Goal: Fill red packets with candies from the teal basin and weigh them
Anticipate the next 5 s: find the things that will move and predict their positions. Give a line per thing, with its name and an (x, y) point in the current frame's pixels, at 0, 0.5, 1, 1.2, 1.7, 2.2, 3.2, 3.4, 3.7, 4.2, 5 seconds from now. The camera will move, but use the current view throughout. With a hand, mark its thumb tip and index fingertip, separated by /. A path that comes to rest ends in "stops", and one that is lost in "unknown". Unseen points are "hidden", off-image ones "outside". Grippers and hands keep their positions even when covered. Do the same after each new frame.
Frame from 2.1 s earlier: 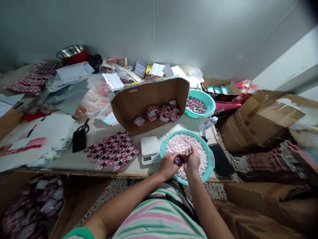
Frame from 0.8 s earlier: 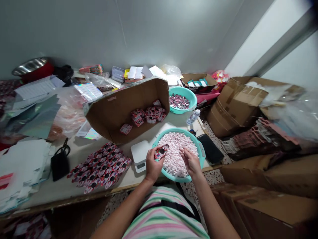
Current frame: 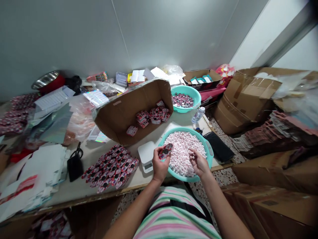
red oval candy packet: (165, 151) (166, 152) (173, 158) (173, 159) (176, 158) (174, 156) (175, 160) (176, 161) (177, 161) (179, 161) (178, 158)
left hand: (170, 154)/(164, 148) (170, 155)/(165, 149) (175, 162)/(174, 155) (176, 162)/(176, 156) (177, 163)/(175, 154) (176, 161)/(174, 152) (178, 164)/(178, 157) (180, 164)/(179, 157) (181, 165)/(180, 157) (182, 164)/(182, 156) (182, 163)/(179, 155)
right hand: (192, 149)/(190, 149) (188, 150)/(187, 148) (177, 156)/(175, 154) (178, 160)/(173, 156) (188, 147)/(187, 144) (180, 161)/(182, 159) (179, 156)/(179, 155) (178, 160)/(177, 159) (179, 161)/(177, 159) (179, 161)/(179, 158) (186, 150)/(187, 148)

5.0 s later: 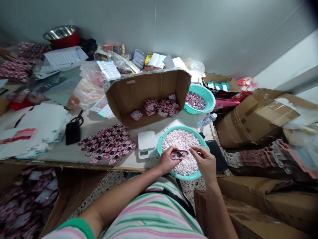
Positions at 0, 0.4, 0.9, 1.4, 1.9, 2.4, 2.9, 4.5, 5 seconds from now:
red oval candy packet: (179, 155) (178, 154) (179, 155) (168, 148) (136, 152) (137, 153) (139, 153) (146, 142) (146, 142)
left hand: (181, 160)/(180, 152) (183, 160)/(181, 151) (183, 160)/(181, 151) (167, 154)/(167, 144) (134, 158)/(133, 149) unknown
right hand: (192, 150)/(192, 148) (184, 150)/(183, 149) (189, 151)/(185, 148) (205, 151)/(200, 147) (162, 153)/(163, 147) unknown

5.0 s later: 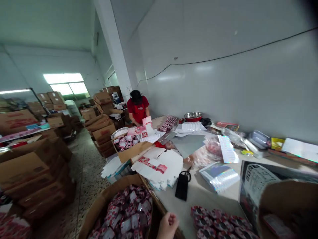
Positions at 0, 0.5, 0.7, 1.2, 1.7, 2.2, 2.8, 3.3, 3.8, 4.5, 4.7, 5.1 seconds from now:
batch of red packets arranged in rows: (221, 224) (221, 224) (221, 224) (221, 224) (221, 224) outside (230, 237) (226, 227) (225, 224) (222, 216) stops
left hand: (178, 221)/(177, 219) (190, 204)/(187, 203) (193, 210)/(194, 218) (196, 228)/(200, 238) outside outside outside outside outside (217, 238)/(215, 232) outside (187, 238)/(189, 233)

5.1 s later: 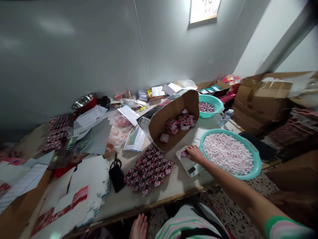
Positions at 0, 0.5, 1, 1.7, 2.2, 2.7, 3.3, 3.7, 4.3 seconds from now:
red oval candy packet: (185, 153) (188, 153) (188, 153) (191, 151) (237, 154) (249, 148) (245, 139) (247, 142) (240, 139)
left hand: (140, 221)/(139, 215) (144, 220)/(143, 217) (161, 189)/(159, 185) (192, 156)/(193, 151) (249, 157)/(237, 149) (228, 165)/(212, 155) (187, 213)/(185, 215) (191, 212)/(189, 214) unknown
right hand: (190, 154)/(185, 149) (205, 155)/(200, 145) (233, 175)/(234, 166) (245, 156)/(243, 150) (246, 160)/(234, 148) (252, 153)/(247, 144) (252, 141)/(246, 134) (253, 142)/(248, 135) (247, 142)/(242, 135)

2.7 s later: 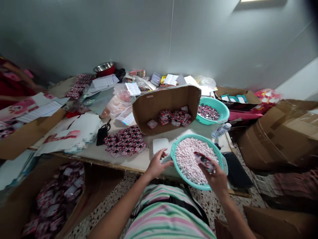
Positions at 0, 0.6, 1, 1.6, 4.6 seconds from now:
red oval candy packet: (205, 162) (212, 154) (212, 157) (207, 152) (212, 145)
left hand: (172, 163)/(167, 151) (132, 183)/(131, 184) (135, 184)/(134, 185) unknown
right hand: (201, 166)/(205, 157) (216, 158)/(214, 150) (215, 160)/(214, 151) (210, 157)/(209, 149) (206, 145)/(214, 141)

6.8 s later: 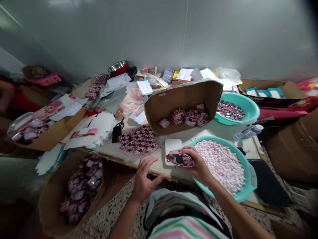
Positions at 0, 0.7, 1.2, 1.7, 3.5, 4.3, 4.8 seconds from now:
red oval candy packet: (180, 159) (168, 152) (172, 144) (173, 144) hidden (172, 148) (172, 144)
left hand: (163, 175)/(157, 160) (167, 158)/(167, 151) (171, 148)/(171, 143) (163, 169)/(159, 160) unknown
right hand: (180, 165)/(180, 154) (200, 164)/(204, 151) (223, 181)/(231, 173) (211, 176)/(213, 169) unknown

